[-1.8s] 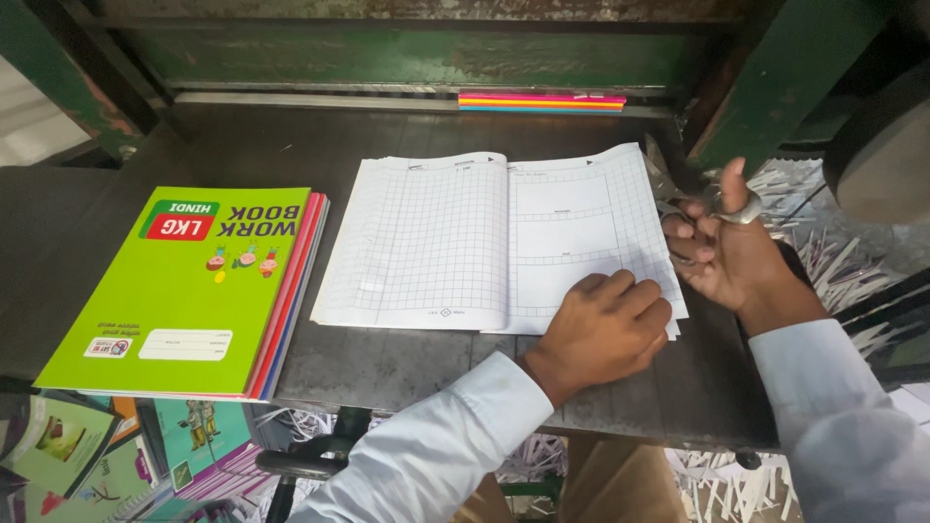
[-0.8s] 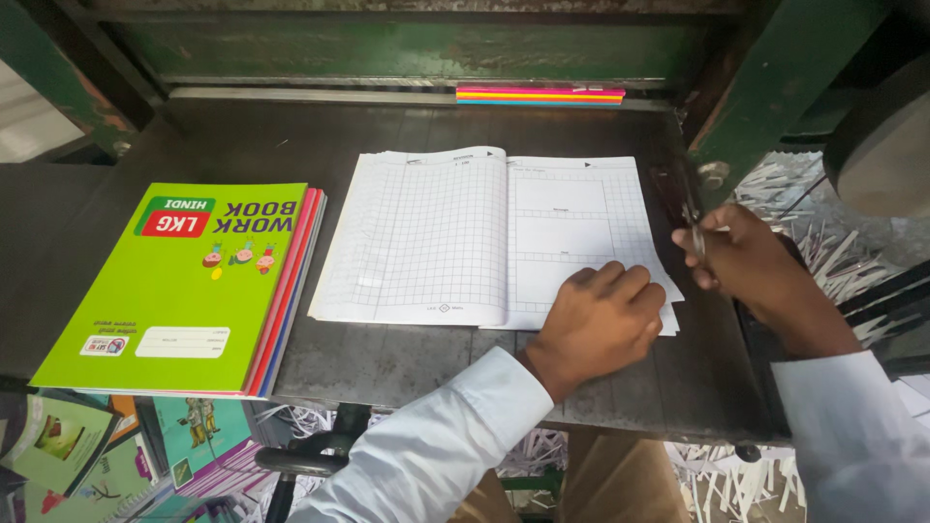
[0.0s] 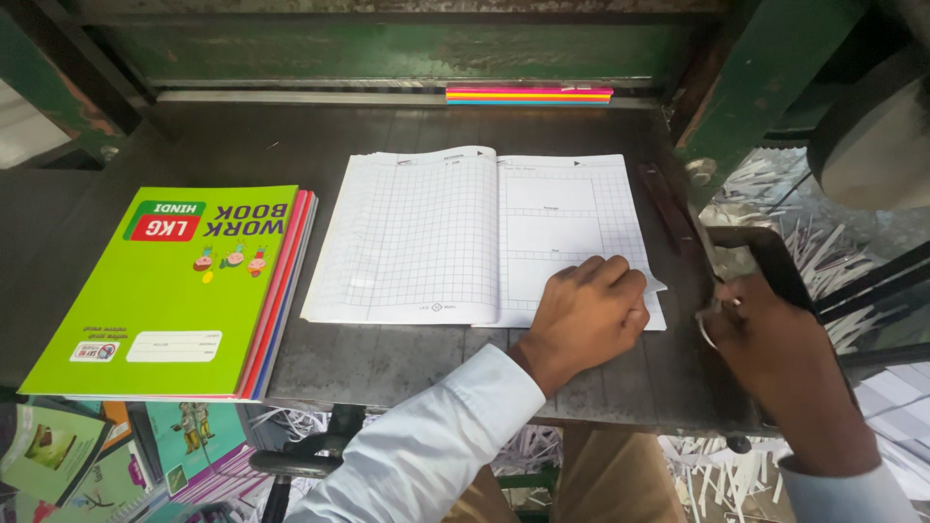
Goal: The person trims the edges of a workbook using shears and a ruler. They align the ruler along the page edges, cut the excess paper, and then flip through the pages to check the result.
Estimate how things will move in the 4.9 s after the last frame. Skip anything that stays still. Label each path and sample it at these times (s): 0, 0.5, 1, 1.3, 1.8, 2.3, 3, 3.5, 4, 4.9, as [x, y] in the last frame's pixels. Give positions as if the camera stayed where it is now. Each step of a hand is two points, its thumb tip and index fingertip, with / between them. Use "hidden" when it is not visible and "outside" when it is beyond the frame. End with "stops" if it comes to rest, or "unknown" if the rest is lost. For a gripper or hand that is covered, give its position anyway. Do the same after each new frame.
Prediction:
large metal shears: [715, 276] [760, 294] [771, 306] [768, 305] [767, 317] stops
left hand: [634, 306]/[628, 305] [630, 308]/[624, 305] [636, 312]/[624, 316] [631, 308]/[621, 314] [624, 291]/[616, 295] [643, 284]/[615, 289] [616, 247]/[601, 251] [481, 214]/[467, 218] [384, 268]/[394, 249] [383, 311]/[385, 287]
right hand: [705, 315]/[729, 295] [761, 345]/[775, 330] [774, 361]/[788, 348] [772, 369]/[783, 352] [697, 318]/[717, 282] [641, 292]/[658, 260] [667, 273]/[635, 287] [638, 295]/[637, 279] [647, 293]/[659, 264] [666, 300]/[693, 267]

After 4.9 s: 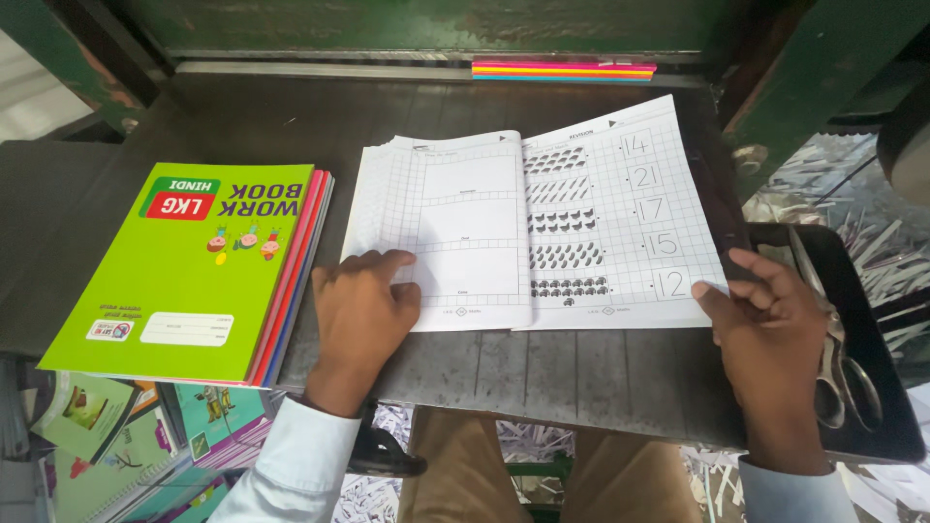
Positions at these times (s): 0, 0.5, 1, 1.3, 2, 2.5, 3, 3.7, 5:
dark brown ruler bar: [719, 200] [719, 200] [719, 200] [719, 200] [717, 187] [566, 213] [547, 214] [544, 160] [515, 232]
left hand: [405, 288]/[408, 265] [463, 274]/[403, 264] [489, 280]/[504, 233] [505, 294]/[499, 239] [507, 288]/[501, 242] [504, 287]/[484, 249] [503, 294]/[486, 257] [510, 301]/[490, 263] [536, 312]/[451, 253]
right hand: [700, 290]/[732, 256] [694, 293]/[713, 262] [693, 288]/[707, 266] [708, 269]/[720, 263] [723, 223]/[724, 193] [620, 254]/[590, 222] [598, 258]/[562, 231] [578, 198]/[554, 173] [573, 261]/[533, 236]

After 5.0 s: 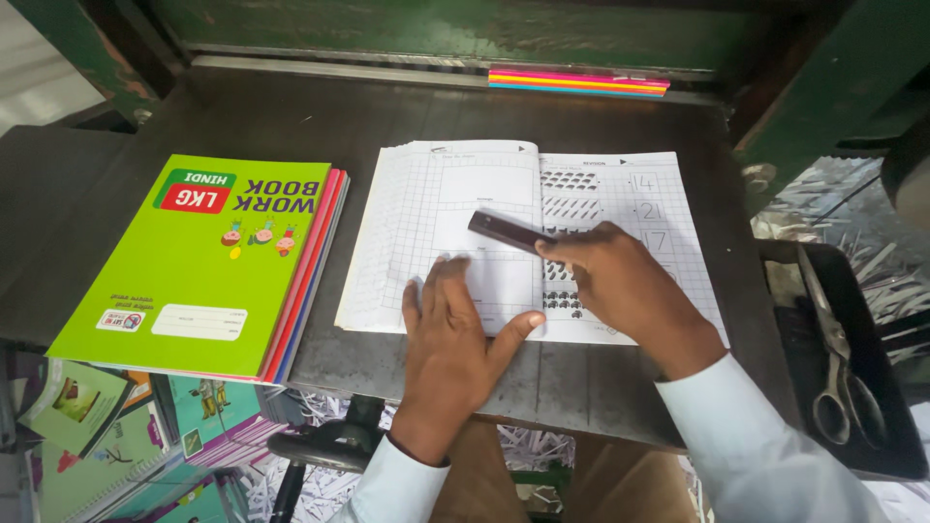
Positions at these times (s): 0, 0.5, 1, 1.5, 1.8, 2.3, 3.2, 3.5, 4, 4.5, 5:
dark brown ruler bar: [523, 238] [525, 286] [557, 255] [709, 195] [707, 201] [722, 217] stops
left hand: [540, 319]/[457, 257] [532, 315]/[433, 242] [537, 321]/[451, 246] [526, 316]/[463, 254] [572, 329]/[558, 291] [613, 346]/[604, 306] [591, 296]/[586, 292] [586, 285]/[582, 282] [574, 263]/[564, 229] [513, 185]/[485, 120] [494, 186]/[510, 156]
right hand: [577, 270]/[539, 244] [582, 316]/[545, 292] [603, 294]/[575, 260] [712, 236]/[716, 206] [715, 245]/[716, 220] [700, 224]/[714, 210] [725, 221]/[723, 211] [647, 246]/[664, 242] [582, 281]/[597, 223] [561, 304]/[562, 245] [564, 309]/[561, 250]

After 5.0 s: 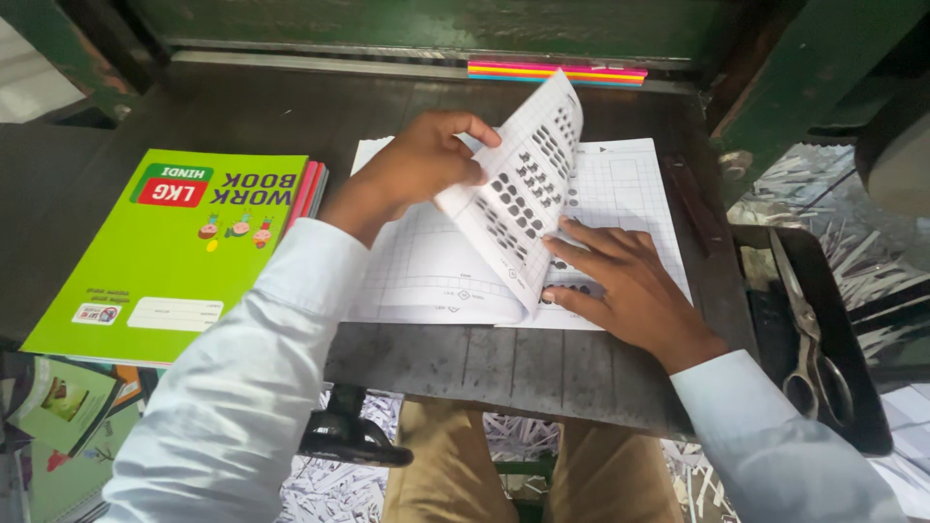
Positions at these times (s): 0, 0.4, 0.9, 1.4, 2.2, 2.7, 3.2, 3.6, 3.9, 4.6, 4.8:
open workbook with white grid pages: [520, 230] [527, 230] [535, 232] stops
left hand: [482, 179]/[497, 148] [431, 184]/[445, 182] [416, 224]/[432, 213] [416, 233]/[428, 219] [414, 235]/[423, 221] [410, 239]/[420, 226] [413, 238]/[421, 224] stops
right hand: [553, 301]/[550, 242] [556, 300]/[563, 228] [575, 303]/[596, 242] [608, 307]/[676, 263] [619, 315]/[721, 300] [614, 320]/[711, 299] [615, 316]/[677, 302] [612, 314]/[644, 277] [626, 304]/[688, 245] [684, 284]/[690, 279] [685, 281]/[688, 280]

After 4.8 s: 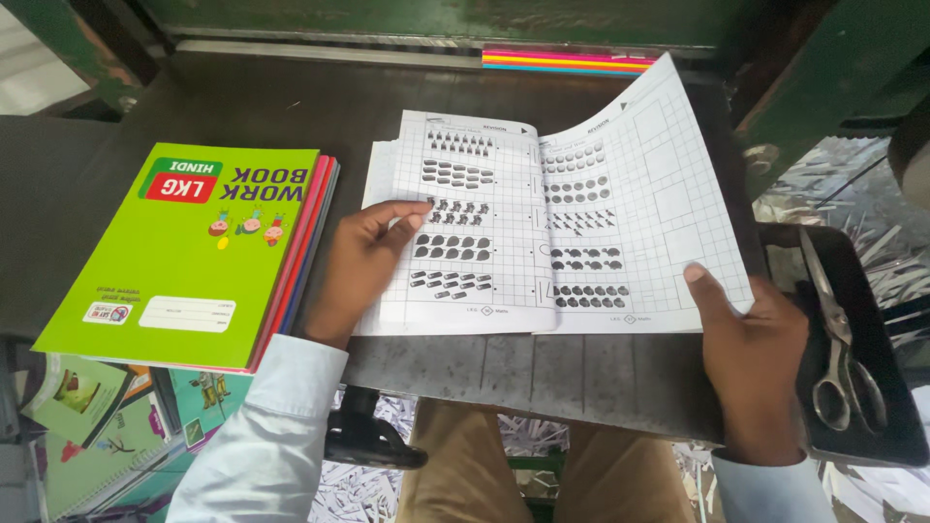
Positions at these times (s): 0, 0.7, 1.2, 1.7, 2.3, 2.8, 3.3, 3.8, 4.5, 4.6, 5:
left hand: [419, 221]/[427, 210] [419, 221]/[429, 212] [418, 223]/[429, 212] [424, 224]/[430, 188] [422, 231]/[436, 215] [425, 229]/[439, 214] [424, 225]/[436, 217] [424, 198]/[431, 223] [438, 220]/[424, 231] [435, 223]/[423, 229] [423, 225]/[411, 236]
right hand: [696, 273]/[699, 272] [708, 279]/[701, 273] [676, 262]/[679, 255] [665, 238]/[646, 234] [619, 233]/[592, 222] [547, 251]/[522, 246] [469, 265]/[459, 255] [443, 291]/[446, 270] [429, 315]/[437, 281] [426, 320]/[436, 284] [443, 326]/[441, 287]

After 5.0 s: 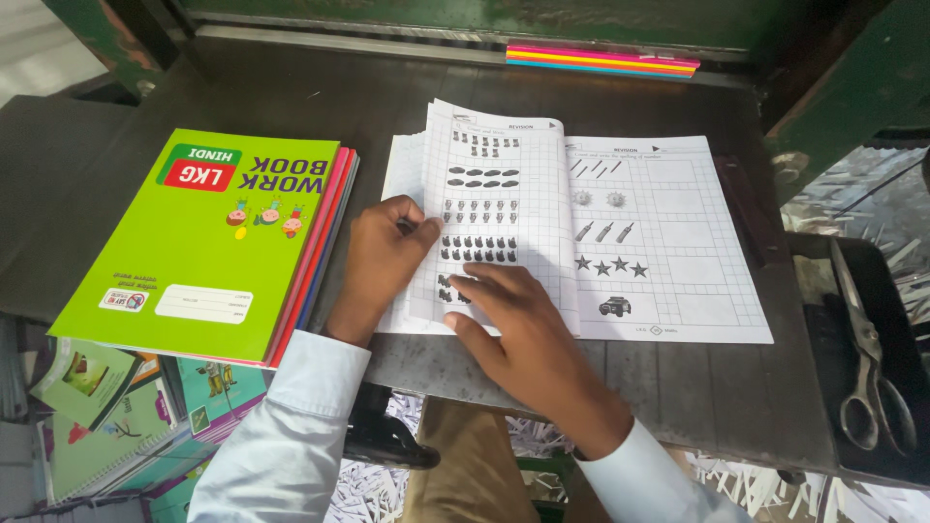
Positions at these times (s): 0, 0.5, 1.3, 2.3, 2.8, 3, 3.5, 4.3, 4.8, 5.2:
right hand: [454, 323]/[454, 284] [531, 302]/[530, 268] [516, 311]/[520, 271] [516, 310]/[520, 270] [516, 310]/[520, 270] [515, 311]/[519, 269] [532, 312]/[543, 269] [625, 318]/[665, 283] [626, 315]/[714, 276] [623, 316]/[713, 271]

